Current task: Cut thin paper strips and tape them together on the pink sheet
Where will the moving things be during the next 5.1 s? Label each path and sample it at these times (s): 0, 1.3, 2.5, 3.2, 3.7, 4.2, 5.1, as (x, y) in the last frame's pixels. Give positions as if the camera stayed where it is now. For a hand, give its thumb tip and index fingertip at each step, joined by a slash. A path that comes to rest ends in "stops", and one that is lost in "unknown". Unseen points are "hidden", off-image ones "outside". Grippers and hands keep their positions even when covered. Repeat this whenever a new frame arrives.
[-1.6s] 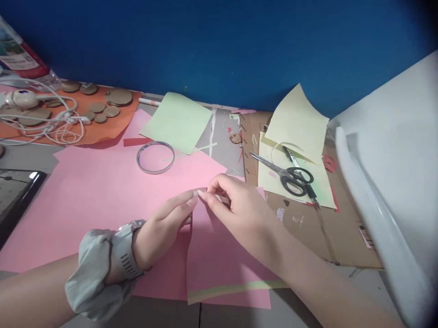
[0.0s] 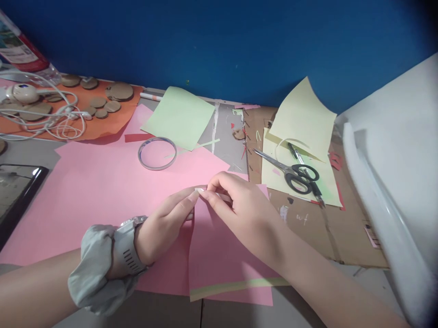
small pink sheet with yellow-green edge strip: (228, 248) (229, 248) (230, 245) (226, 246) (223, 244) (226, 231) (208, 250)
white tape strip: (222, 196) (224, 196) (207, 190) (202, 196) (202, 197) (211, 181) (201, 196)
left hand: (201, 189)/(210, 210) (202, 195)/(218, 198) (207, 194)/(217, 195) (198, 198)/(214, 186) (199, 203)/(217, 184) (192, 184)/(205, 176) (157, 202)/(160, 176)
right hand: (211, 190)/(214, 200) (210, 191)/(212, 201) (215, 189)/(212, 201) (214, 199)/(211, 203) (215, 199)/(211, 205) (222, 186)/(220, 189) (251, 191)/(252, 202)

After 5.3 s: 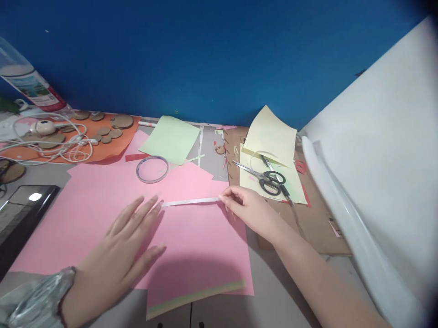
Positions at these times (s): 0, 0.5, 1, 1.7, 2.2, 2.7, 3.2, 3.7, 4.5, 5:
white tape strip: (188, 201) (190, 202) (191, 204) (192, 205) (191, 205) (191, 205) (186, 204) (202, 200) (214, 201) (215, 201)
left hand: (162, 246)/(165, 207) (163, 247)/(166, 206) (163, 252)/(168, 208) (163, 251)/(168, 208) (164, 250)/(168, 207) (165, 251)/(168, 208) (163, 254)/(154, 201) (200, 253)/(202, 203) (221, 230)/(216, 191) (221, 229)/(216, 192)
right hand: (223, 196)/(225, 207) (220, 194)/(226, 205) (219, 199)/(227, 207) (221, 201)/(228, 208) (221, 201)/(228, 209) (222, 201)/(227, 208) (221, 200)/(226, 207) (221, 199)/(224, 206) (228, 197)/(231, 206) (230, 198)/(234, 206)

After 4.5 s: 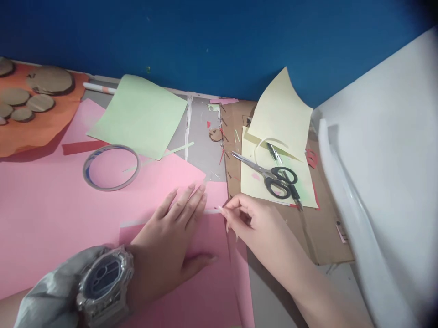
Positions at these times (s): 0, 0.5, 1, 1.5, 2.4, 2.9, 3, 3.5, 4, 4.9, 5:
small pink sheet with yellow-green edge strip: (183, 292) (184, 291) (184, 291) (184, 288) (180, 291) (180, 293) (180, 293) (180, 293) (178, 293) (184, 278) (184, 277)
white tape strip: (207, 211) (207, 211) (206, 211) (207, 212) (206, 214) (208, 217) (208, 217) (207, 220) (195, 220) (189, 219) (189, 219)
left hand: (215, 253)/(208, 196) (215, 250)/(209, 197) (215, 250)/(209, 196) (215, 253)/(210, 197) (216, 252)/(209, 199) (216, 254)/(209, 199) (215, 253)/(210, 199) (215, 253)/(210, 197) (194, 298)/(205, 231) (205, 289)/(203, 226) (205, 289)/(202, 226)
right hand: (225, 207)/(229, 220) (228, 208)/(233, 219) (227, 209)/(234, 219) (227, 208)/(233, 217) (225, 224)/(222, 229) (228, 222)/(223, 227) (228, 222)/(223, 226) (232, 225)/(229, 231) (226, 230)/(228, 239) (220, 223)/(223, 232) (220, 225)/(216, 227)

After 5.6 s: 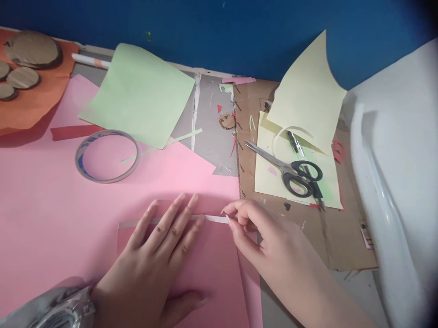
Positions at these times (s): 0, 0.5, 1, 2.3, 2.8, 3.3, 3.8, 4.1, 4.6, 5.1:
small pink sheet with yellow-green edge strip: (186, 278) (185, 280) (186, 280) (154, 286) (151, 292) (148, 285) (145, 282) (147, 279) stops
white tape strip: (194, 218) (193, 218) (192, 220) (158, 221) (157, 221) (164, 221) (168, 220) (158, 220) stops
left hand: (209, 293)/(204, 222) (209, 294)/(209, 227) (209, 293)/(209, 227) (173, 301)/(175, 231) (172, 307)/(181, 238) (173, 305)/(163, 216) (173, 299)/(165, 217) (173, 294)/(171, 219) stops
right hand: (236, 221)/(238, 228) (238, 222)/(232, 223) (240, 223)/(234, 224) (202, 228)/(203, 243) (206, 219)/(202, 228) (207, 223)/(208, 229) (210, 218)/(216, 232) (210, 216)/(218, 232) (211, 219)/(214, 232) (213, 217)/(213, 230)

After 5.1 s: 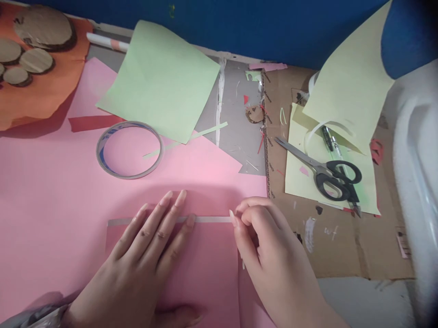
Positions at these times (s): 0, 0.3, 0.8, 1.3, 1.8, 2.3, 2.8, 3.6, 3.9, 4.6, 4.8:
small pink sheet with yellow-green edge strip: (177, 281) (176, 281) (175, 303) (198, 292) (203, 283) (205, 282) outside outside outside outside outside
white tape strip: (181, 219) (181, 219) (185, 224) (152, 229) (157, 227) (157, 226) (204, 254) (226, 255) (228, 265) (265, 274) (266, 276)
left hand: (199, 294)/(196, 220) (199, 294)/(197, 220) outside/(192, 237) (228, 289)/(224, 220) (229, 289)/(223, 220) (227, 289)/(227, 228) (207, 253)/(209, 226) (209, 268)/(219, 245) (230, 272)/(217, 263) (270, 281)/(225, 280) (265, 284)/(213, 275)
right hand: (242, 219)/(244, 234) (241, 220)/(243, 234) (239, 224)/(245, 240) (245, 228)/(245, 239) (247, 222)/(247, 236) (250, 221)/(254, 229) (244, 257)/(243, 265) (233, 268)/(238, 258) (238, 269)/(241, 280) (286, 283)/(289, 288) (302, 274)/(305, 288)

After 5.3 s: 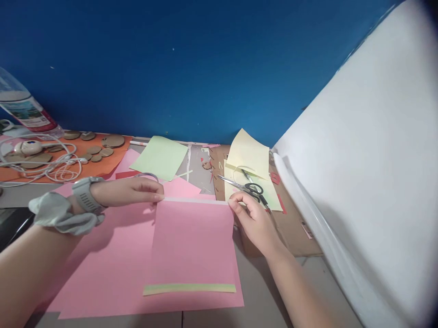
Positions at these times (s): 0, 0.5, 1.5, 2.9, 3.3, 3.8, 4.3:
small pink sheet with yellow-green edge strip: (192, 244) (171, 277) (180, 262) (182, 267) stops
white tape strip: (196, 200) (199, 202) (205, 205) (201, 206) stops
black-handled scissors: (243, 189) (243, 189) (242, 189) (213, 225) (210, 223) stops
left hand: (162, 197)/(151, 207) (218, 231)/(204, 232) (202, 205)/(202, 214) (199, 206)/(197, 217) stops
right hand: (232, 199)/(234, 210) (209, 222)/(211, 228) (246, 200)/(248, 196) (206, 243)/(210, 245) (208, 235)/(204, 245) (206, 236)/(206, 247) (203, 236)/(199, 237)

